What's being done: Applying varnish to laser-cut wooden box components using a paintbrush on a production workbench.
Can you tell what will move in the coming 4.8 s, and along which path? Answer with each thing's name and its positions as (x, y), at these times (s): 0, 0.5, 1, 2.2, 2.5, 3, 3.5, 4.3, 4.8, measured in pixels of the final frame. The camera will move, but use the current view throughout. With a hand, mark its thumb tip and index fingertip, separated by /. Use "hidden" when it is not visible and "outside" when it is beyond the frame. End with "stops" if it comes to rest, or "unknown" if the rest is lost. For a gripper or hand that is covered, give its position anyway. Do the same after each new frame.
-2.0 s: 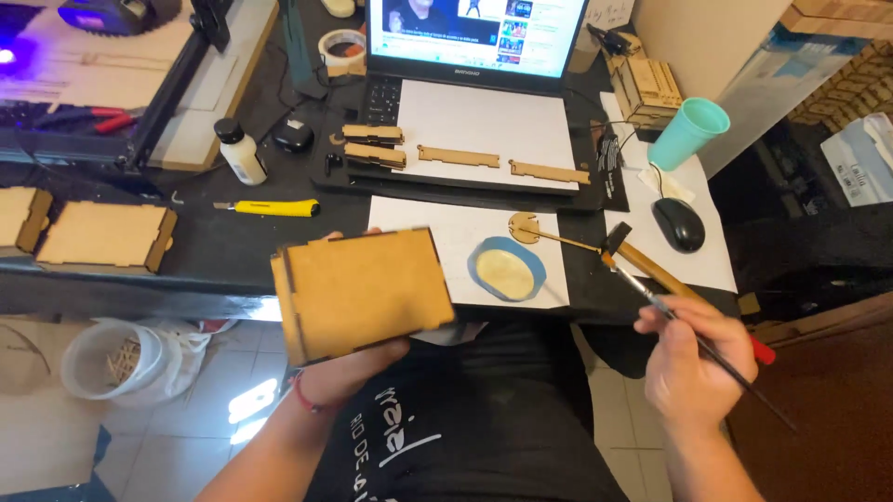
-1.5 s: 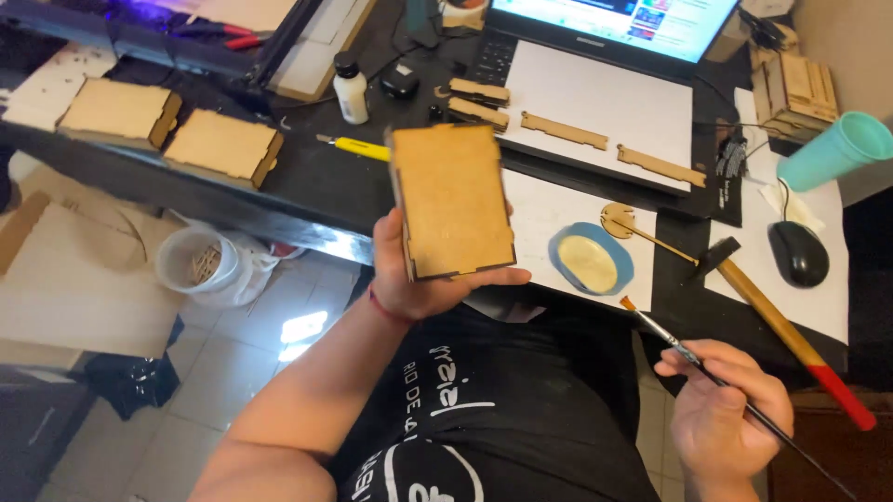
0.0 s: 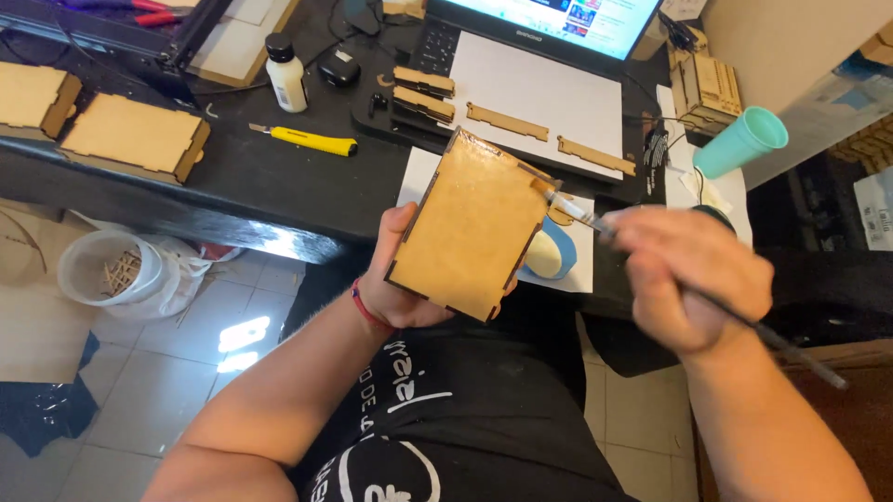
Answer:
plain laser-cut wooden box: (472, 224) (488, 233) (493, 232) (507, 230) (504, 227) (507, 230) (499, 217) (502, 225) (496, 218)
black-handled paintbrush: (684, 283) (650, 310) (611, 376) (602, 328) (619, 313) (575, 286) (555, 360) (623, 373) (660, 369)
left hand: (410, 207)/(500, 213) (429, 215)/(502, 222) (434, 216)/(507, 221) (449, 213)/(520, 223) (446, 211)/(521, 220) (455, 214)/(529, 232) (454, 211)/(521, 227) (454, 217)/(520, 217) (485, 227)/(528, 205)
right hand: (645, 278)/(620, 280) (611, 312)/(592, 298) (596, 323)/(557, 309) (556, 326)/(539, 323) (562, 320)/(549, 308) (556, 281)/(536, 281) (506, 356)/(511, 326) (549, 353)/(532, 337) (581, 345)/(574, 326)

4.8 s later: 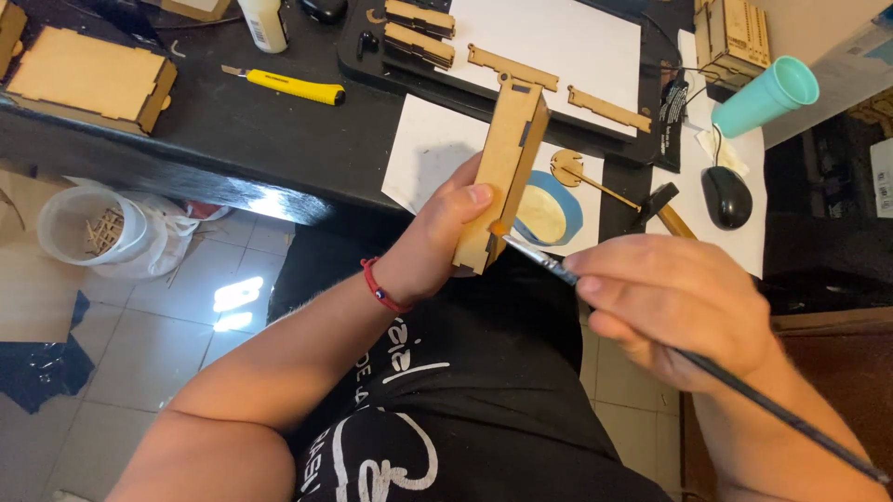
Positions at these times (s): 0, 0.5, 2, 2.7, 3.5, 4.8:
plain laser-cut wooden box: (501, 176) (485, 176) (395, 161) (453, 156) (460, 179) (499, 219)
black-handled paintbrush: (684, 351) (682, 380) (652, 317) (710, 262) (814, 139) (726, 23)
left hand: (489, 186)/(537, 161) (457, 184)/(506, 166) (366, 188)/(405, 134) (379, 149)/(513, 137) (382, 170)/(494, 158) (436, 195)/(521, 207)
right hand: (594, 323)/(586, 300) (602, 356)/(584, 333) (658, 319)/(622, 283) (619, 246)/(620, 236) (737, 130)/(733, 117) (693, 32)/(681, 34)

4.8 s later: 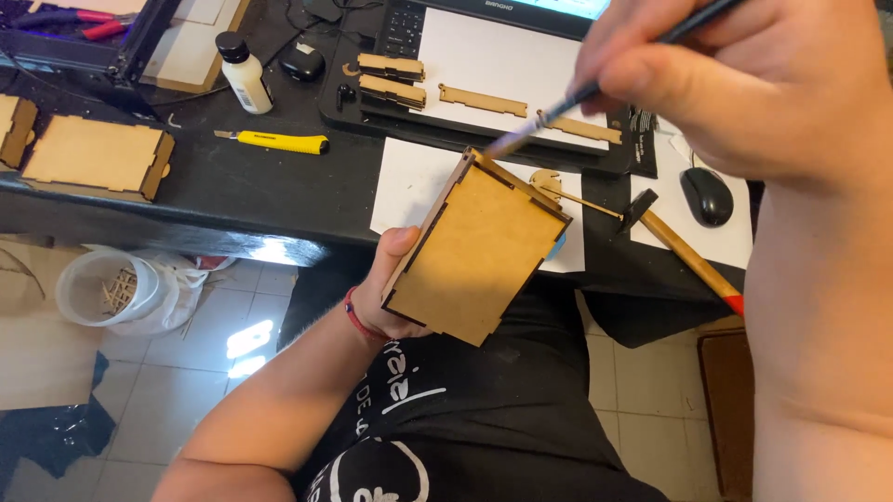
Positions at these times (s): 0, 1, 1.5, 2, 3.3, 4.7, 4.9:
plain laser-cut wooden box: (476, 247) (398, 196) (306, 194) (178, 209) (151, 141) outside outside
black-handled paintbrush: (628, 67) (711, 179) (642, 218) hidden (640, 222) hidden hidden
left hand: (413, 231)/(497, 233) (325, 200)/(407, 179) (261, 218)/(312, 176) (154, 240)/(209, 176) (101, 194)/(216, 114) outside outside
right hand: (599, 78)/(595, 77) (726, 146)/(702, 155) (618, 215)/(639, 188) unknown

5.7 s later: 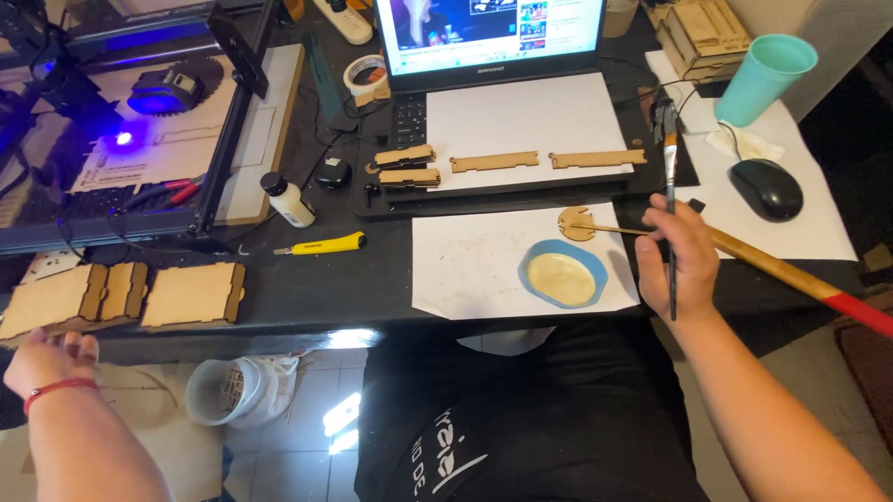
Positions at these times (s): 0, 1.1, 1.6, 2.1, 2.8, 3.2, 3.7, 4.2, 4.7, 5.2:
left hand: (44, 348)/(39, 319) (103, 361)/(85, 348) (400, 236)/(400, 236) (393, 236)/(401, 267) (383, 232)/(396, 230) (386, 229)/(393, 226) (388, 232)/(392, 228) (385, 232)/(389, 224) (387, 237)/(390, 228) (391, 234)/(386, 222)

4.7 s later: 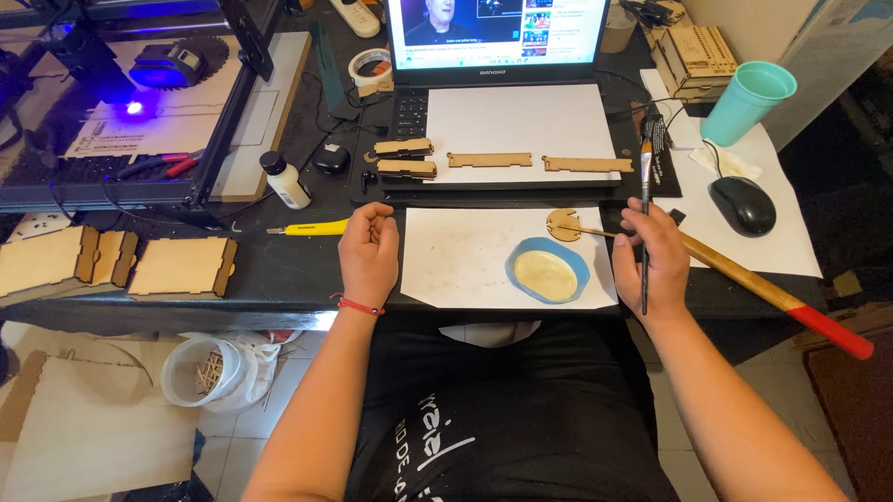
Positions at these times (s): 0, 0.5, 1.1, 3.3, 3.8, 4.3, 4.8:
black-handled paintbrush: (645, 227) (645, 229) (645, 228) (650, 231) (632, 235) (650, 249) (638, 237)
left hand: (387, 222)/(390, 214) (391, 219)/(387, 207) (387, 241)/(390, 216) unknown
right hand: (624, 234)/(625, 215) (624, 234)/(624, 217) (624, 234)/(625, 215) (627, 242)/(631, 222) (626, 239)/(617, 216) (623, 268)/(633, 233) (628, 252)/(621, 223)

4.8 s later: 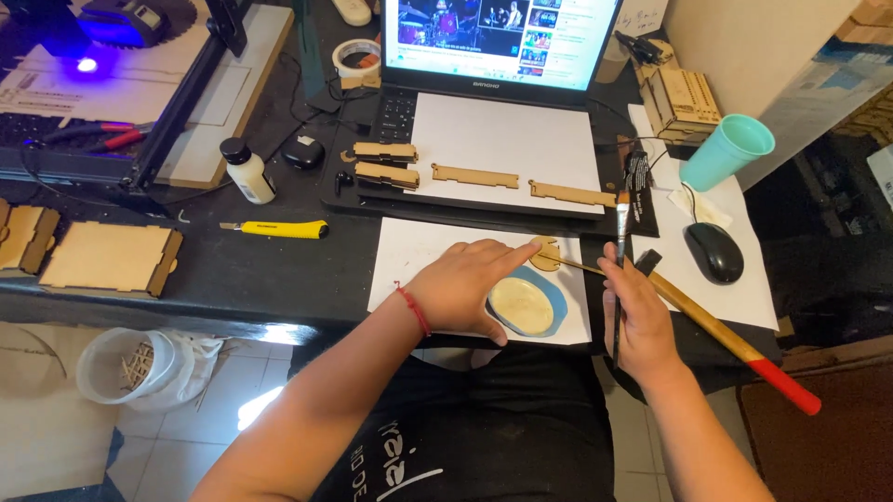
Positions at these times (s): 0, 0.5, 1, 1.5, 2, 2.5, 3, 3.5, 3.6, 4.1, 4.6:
black-handled paintbrush: (618, 279) (629, 282) (637, 279) (611, 277) (616, 278) (661, 270) (665, 259) (662, 258) (662, 258) (658, 266) (633, 264)
blue varnish dish: (526, 303) (517, 280) (516, 279) (521, 289) stops
engraved wooden box with rows of holes: (681, 98) (681, 98) (681, 98) (681, 98) (681, 98) (681, 98) (681, 98) (679, 96) (674, 96) (703, 56) (483, 155)
left hand: (502, 346)/(535, 243) (506, 317)/(519, 221) (484, 275)/(484, 254) (455, 252)/(442, 263) (471, 244)/(469, 239) (659, 136)/(658, 117) (676, 119)/(684, 110) (721, 110)/(675, 80) (722, 123)/(679, 82) (718, 76)/(695, 34) (481, 218)/(469, 118)
right hand: (607, 292)/(603, 262) (605, 299)/(615, 265) (626, 281)/(619, 252) (597, 276)/(592, 246) (595, 282)/(600, 250) (642, 291)/(640, 261) (655, 283)/(647, 259) (654, 282)/(646, 258) (654, 283)/(644, 260) (639, 289)/(643, 261) (613, 280)/(619, 252)

